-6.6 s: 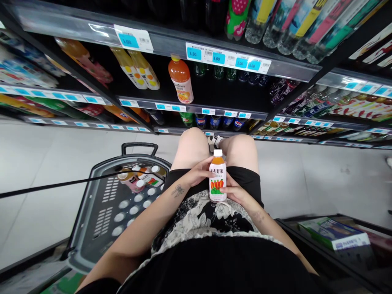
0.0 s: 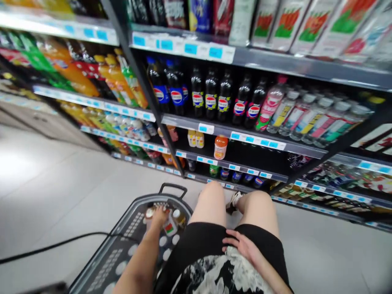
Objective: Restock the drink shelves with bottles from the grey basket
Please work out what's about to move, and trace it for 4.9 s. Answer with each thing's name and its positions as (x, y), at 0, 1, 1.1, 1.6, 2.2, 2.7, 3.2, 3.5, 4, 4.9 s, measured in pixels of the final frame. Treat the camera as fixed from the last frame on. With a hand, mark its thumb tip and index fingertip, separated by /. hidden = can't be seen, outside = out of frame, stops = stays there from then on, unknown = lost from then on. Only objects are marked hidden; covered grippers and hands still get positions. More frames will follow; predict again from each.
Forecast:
carrot juice bottle with white cap: hidden (167, 205) (168, 202) (253, 218) (242, 214) (241, 213) (244, 205) (243, 203) (243, 202) (232, 198)
right hand: (238, 234)/(229, 233) (238, 233)/(229, 233) (239, 234)/(229, 233) (259, 194)/(239, 197) (242, 207)/(237, 207) (240, 210)/(234, 213) (249, 194)/(232, 211) (249, 192)/(231, 204) (247, 192)/(232, 205) (232, 207)/(231, 204)

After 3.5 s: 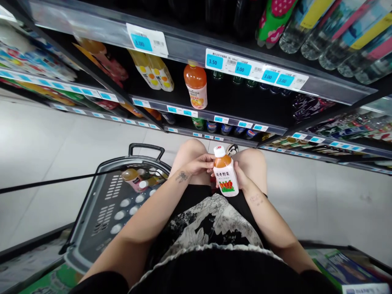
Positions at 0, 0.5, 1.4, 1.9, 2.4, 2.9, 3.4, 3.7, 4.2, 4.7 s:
carrot juice bottle with white cap: (225, 172) (226, 169) (212, 165) stops
left hand: (214, 166)/(217, 169) (215, 162)/(220, 164) (208, 147)/(214, 151) (212, 149)/(219, 154) (211, 148)/(222, 150) (214, 151)/(225, 151) stops
right hand: (234, 157)/(212, 171) (233, 155)/(213, 171) (212, 176)/(212, 169) (210, 178)/(210, 172) (209, 178)/(209, 172) stops

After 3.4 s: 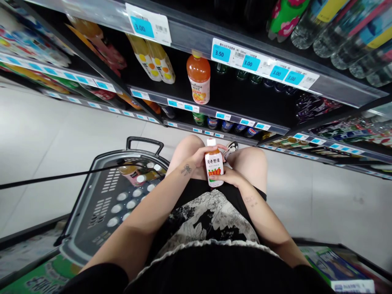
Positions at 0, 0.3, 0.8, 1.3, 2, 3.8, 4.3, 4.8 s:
carrot juice bottle with white cap: (214, 164) (214, 164) (214, 164) (214, 164) (216, 168) (209, 155) (218, 159) (220, 165)
left hand: (216, 148)/(227, 149) (216, 149)/(227, 149) (217, 150)/(228, 148) (218, 150)/(227, 149) (221, 155)/(230, 153) (216, 140)/(216, 144) (224, 153)/(221, 149) (222, 169)/(222, 161)
right hand: (209, 178)/(209, 172) (209, 178)/(209, 172) (209, 178)/(210, 172) (209, 179)/(209, 172) (209, 182)/(210, 175) (199, 168)/(202, 164) (212, 175)/(217, 172) (221, 180)/(220, 173)

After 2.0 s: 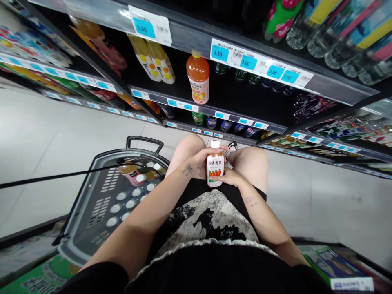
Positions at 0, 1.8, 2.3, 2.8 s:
carrot juice bottle with white cap: (215, 165) (208, 153) (217, 157) (219, 163)
left hand: (220, 152)/(229, 150) (215, 138)/(215, 143) (223, 151)/(220, 147) (222, 166)/(221, 159)
right hand: (209, 179)/(210, 173) (198, 165)/(202, 162) (211, 172)/(216, 170) (220, 177)/(219, 171)

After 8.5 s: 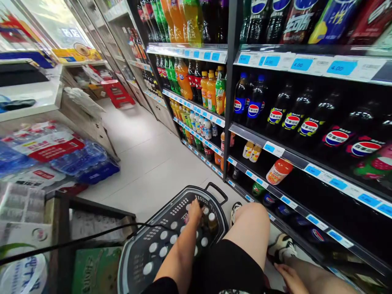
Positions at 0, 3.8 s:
pink-labelled drink bottle with black cap: (190, 215) (287, 251)
left hand: (203, 207)/(198, 202) (281, 218)/(291, 233)
right hand: (275, 262)/(275, 272) (276, 266)/(283, 258)

